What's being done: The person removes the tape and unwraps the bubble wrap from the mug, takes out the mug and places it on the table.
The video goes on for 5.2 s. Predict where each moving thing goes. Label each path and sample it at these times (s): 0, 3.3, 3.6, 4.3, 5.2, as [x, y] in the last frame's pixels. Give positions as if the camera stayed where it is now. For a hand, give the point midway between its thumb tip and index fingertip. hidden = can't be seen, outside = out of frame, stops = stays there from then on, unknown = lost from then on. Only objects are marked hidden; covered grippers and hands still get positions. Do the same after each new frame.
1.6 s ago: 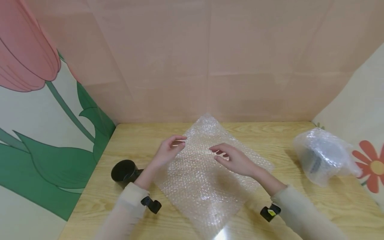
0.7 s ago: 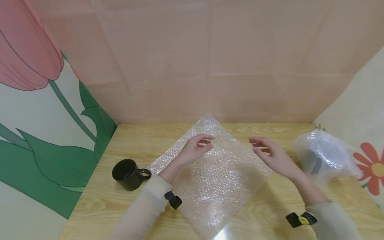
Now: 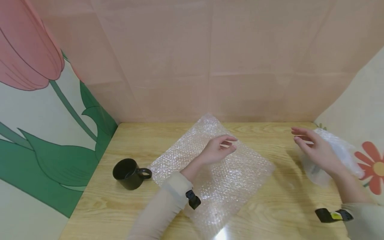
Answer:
bubble-wrapped blue mug: [328, 156] hidden hidden [308, 171] [310, 170]
left hand: [244, 144] [289, 162] [293, 165] [302, 168] [306, 168]

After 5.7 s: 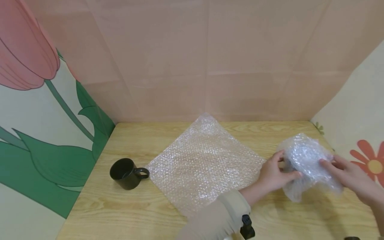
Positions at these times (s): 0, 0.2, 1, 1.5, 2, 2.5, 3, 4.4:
bubble-wrapped blue mug: [305, 165] [302, 160] [276, 148] [255, 145] [240, 145] [225, 146] [214, 148] [209, 151]
left hand: [302, 162] [297, 157] [271, 146] [251, 142] [235, 142] [219, 144] [208, 147] [203, 148]
right hand: [330, 162] [325, 158] [297, 148] [275, 143] [258, 142] [241, 142] [230, 146] [225, 147]

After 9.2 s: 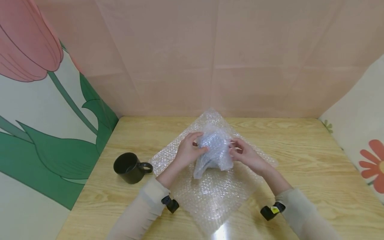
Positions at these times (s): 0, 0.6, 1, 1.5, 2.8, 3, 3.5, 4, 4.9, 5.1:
left hand: [213, 140] [211, 140] [210, 142] [213, 145] [201, 145] [198, 145] [191, 146] [181, 148] [173, 152] [173, 153]

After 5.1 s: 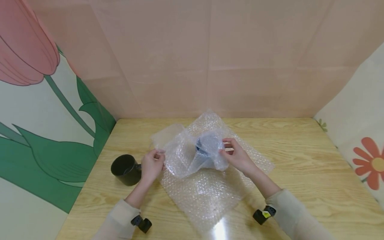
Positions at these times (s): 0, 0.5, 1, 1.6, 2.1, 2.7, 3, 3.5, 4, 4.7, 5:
left hand: [171, 154] [170, 155] [167, 154] [170, 154] [182, 153] [195, 146] [198, 142] [204, 135] [206, 138] [207, 148] [207, 149]

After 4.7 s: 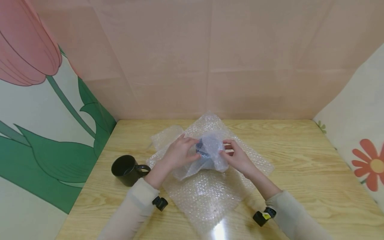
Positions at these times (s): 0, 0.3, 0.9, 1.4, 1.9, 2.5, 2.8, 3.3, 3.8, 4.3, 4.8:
right hand: [228, 147] [228, 147] [229, 147] [227, 147] [220, 150] [224, 151] [226, 151] [236, 149] [248, 151] [259, 151] [267, 154]

